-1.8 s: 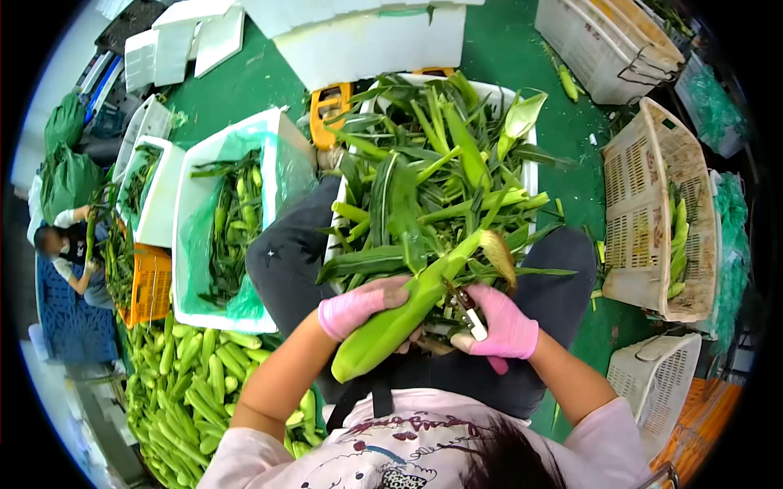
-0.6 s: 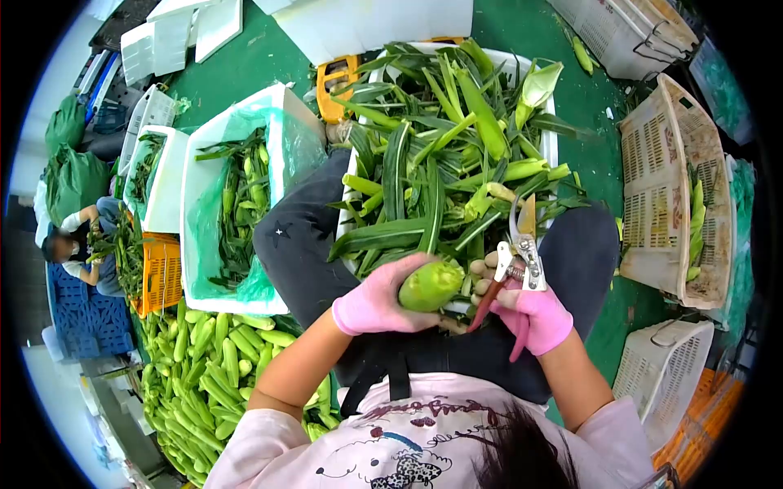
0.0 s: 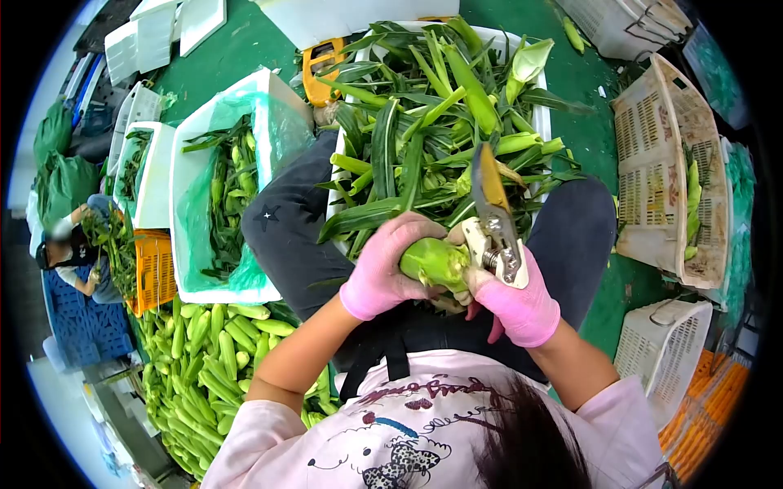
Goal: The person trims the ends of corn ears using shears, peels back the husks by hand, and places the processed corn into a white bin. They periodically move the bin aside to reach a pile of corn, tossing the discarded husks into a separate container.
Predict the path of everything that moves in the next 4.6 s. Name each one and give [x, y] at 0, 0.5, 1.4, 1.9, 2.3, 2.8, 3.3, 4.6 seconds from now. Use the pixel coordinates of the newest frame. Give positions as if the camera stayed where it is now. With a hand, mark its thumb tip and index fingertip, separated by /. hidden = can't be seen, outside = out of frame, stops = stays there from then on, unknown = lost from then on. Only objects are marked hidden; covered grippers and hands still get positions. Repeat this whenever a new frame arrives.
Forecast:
pruning shears with red handles: [497, 235] [542, 277] [518, 246] [550, 296] [587, 292] [680, 247] [716, 228] hidden
ear of corn in green husk: [434, 264] [446, 263] [463, 279] [448, 274] [471, 265] [626, 241] [709, 168] hidden
left hand: [437, 296]/[442, 236] [433, 277]/[467, 234] [469, 283]/[458, 253] [441, 271]/[436, 227] [379, 228]/[397, 226] [429, 248]/[448, 217] [465, 205]/[477, 169] [423, 173]/[428, 156]
right hand: [470, 276]/[458, 242] [496, 316]/[478, 274] [483, 274]/[484, 248] [498, 311]/[494, 270] [548, 301]/[543, 268] [667, 251]/[657, 275] [722, 240]/[719, 198] [476, 85]/[481, 88]

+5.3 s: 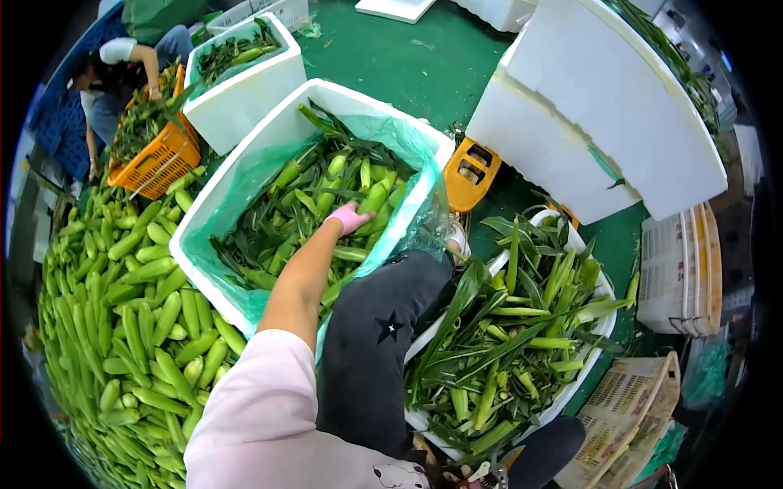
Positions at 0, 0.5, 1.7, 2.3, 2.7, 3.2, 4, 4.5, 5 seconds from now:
pruning shears with red handles: [489, 472] [553, 437] [569, 471] [595, 415] [547, 469] [528, 468] outside [465, 487] [507, 482]
ear of corn in green husk: [373, 202] [525, 243] [524, 392] [512, 432] [523, 434] [468, 443] [429, 487] [144, 357] hidden
left hand: [374, 216]/[358, 208] [494, 315]/[502, 240] [506, 434]/[535, 411] [512, 485]/[550, 430] [510, 466]/[531, 438] [492, 475]/[499, 443] outside [116, 353]/[133, 336] [314, 173]/[306, 163]
right hand: [506, 477]/[496, 459] [529, 467]/[545, 414] [552, 488]/[550, 472] [587, 425]/[603, 413] [526, 484]/[545, 453] outside/[524, 448] outside [440, 478]/[440, 455] [460, 453]/[462, 440]

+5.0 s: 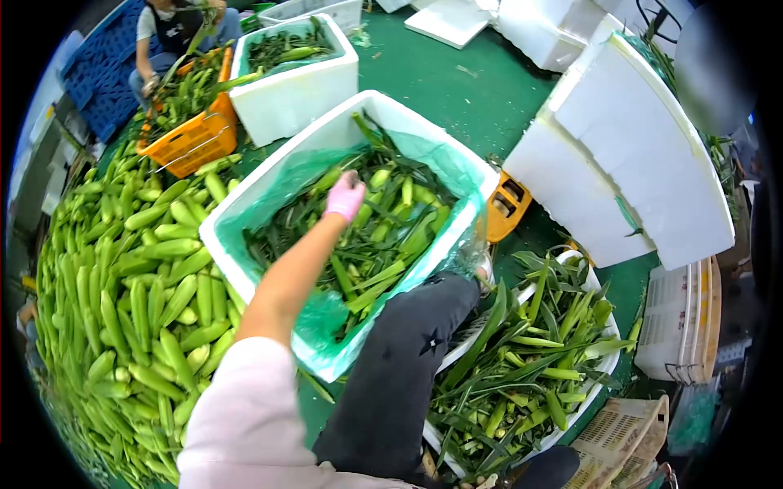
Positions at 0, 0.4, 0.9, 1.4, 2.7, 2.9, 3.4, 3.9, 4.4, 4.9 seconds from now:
pruning shears with red handles: outside [552, 488] [603, 471] [574, 482] outside [492, 487] [525, 467] [561, 458] [564, 461] [574, 467]
ear of corn in green husk: hidden [379, 231] [604, 407] [562, 464] [525, 470] [508, 462] [519, 416] [539, 442] [516, 466] [529, 463]
left hand: [364, 183]/[355, 171] [386, 211]/[389, 211] [621, 415]/[603, 377] [572, 468]/[552, 459] [521, 477]/[526, 448] [505, 457]/[512, 446] [512, 441]/[514, 407] [558, 449]/[561, 402] [532, 467]/[526, 457] [520, 480]/[541, 447]
right hand: [471, 468]/[471, 457] [475, 469]/[470, 462] [581, 485]/[610, 448] outside/[586, 464] outside/[515, 477] outside/[497, 478] [502, 483]/[530, 452] [543, 482]/[559, 439] [546, 485]/[543, 468] [551, 480]/[560, 460]

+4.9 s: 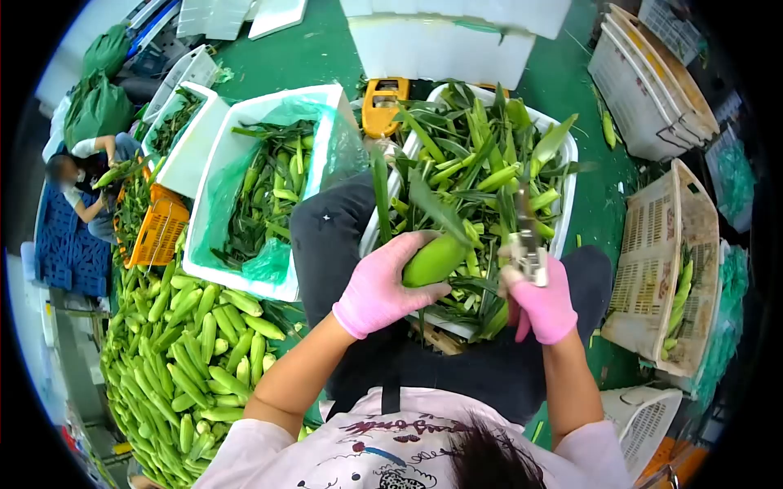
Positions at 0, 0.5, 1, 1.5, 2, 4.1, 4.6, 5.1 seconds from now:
pruning shears with red handles: [529, 248] [510, 262] [513, 271] [501, 321] [636, 289] hidden hidden hidden
ear of corn in green husk: [436, 259] [443, 279] [447, 308] [461, 323] [497, 277] [131, 420] hidden hidden
left hand: [444, 286]/[435, 235] [428, 293]/[444, 252] [446, 335]/[456, 292] [462, 325]/[457, 302] [445, 238]/[454, 230] [148, 383]/[147, 384] [227, 273]/[218, 286] [226, 274]/[210, 272]
right hand: [503, 276]/[505, 248] [482, 293]/[477, 277] [481, 298]/[473, 299] [464, 338]/[473, 321] [596, 309]/[593, 268] [183, 273]/[189, 260] [197, 294]/[207, 292] [288, 179]/[296, 184]

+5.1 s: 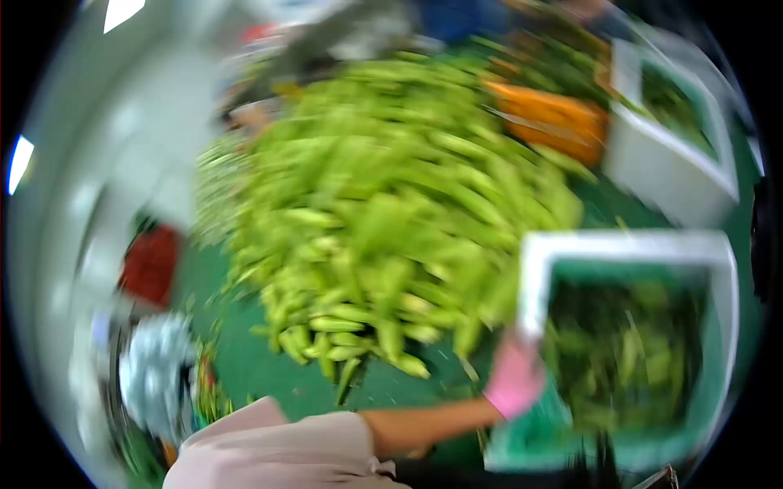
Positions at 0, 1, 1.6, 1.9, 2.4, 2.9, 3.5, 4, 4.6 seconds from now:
left hand: [533, 365]/[538, 334] [665, 380]/[672, 378] [705, 415]/[717, 400] unknown
right hand: outside/[613, 476] outside unknown

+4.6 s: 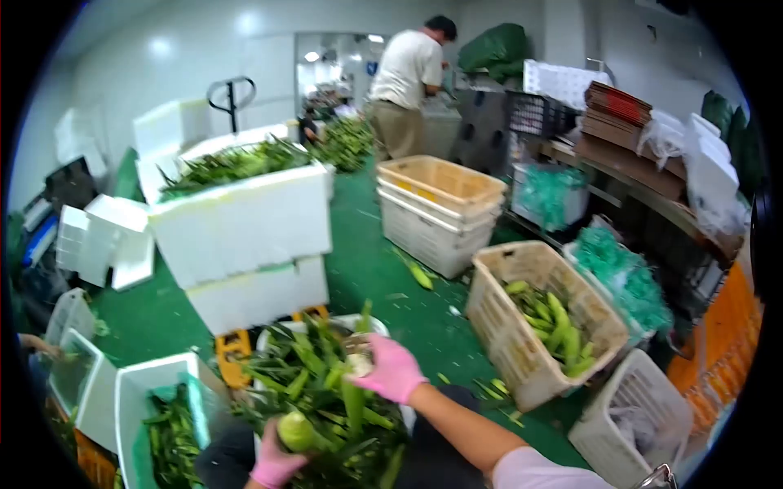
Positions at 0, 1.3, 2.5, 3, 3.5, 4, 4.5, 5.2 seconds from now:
pruning shears with red handles: [358, 359] [344, 450] outside [304, 426] [317, 452] [334, 482] [350, 422] [368, 459]
ear of corn in green husk: [297, 432] [300, 472] hidden hidden hidden hidden hidden hidden
ear of corn in green husk: hidden hidden hidden hidden [166, 430] [134, 435] [298, 437] [322, 458]
left hand: [306, 455]/[299, 421] [308, 465]/[303, 446] unknown
right hand: [351, 370]/[364, 337] [351, 477]/[335, 449] outside [297, 416]/[300, 423] [312, 461]/[324, 465] [325, 485]/[329, 483] [356, 447]/[345, 413] [384, 471]/[361, 474]

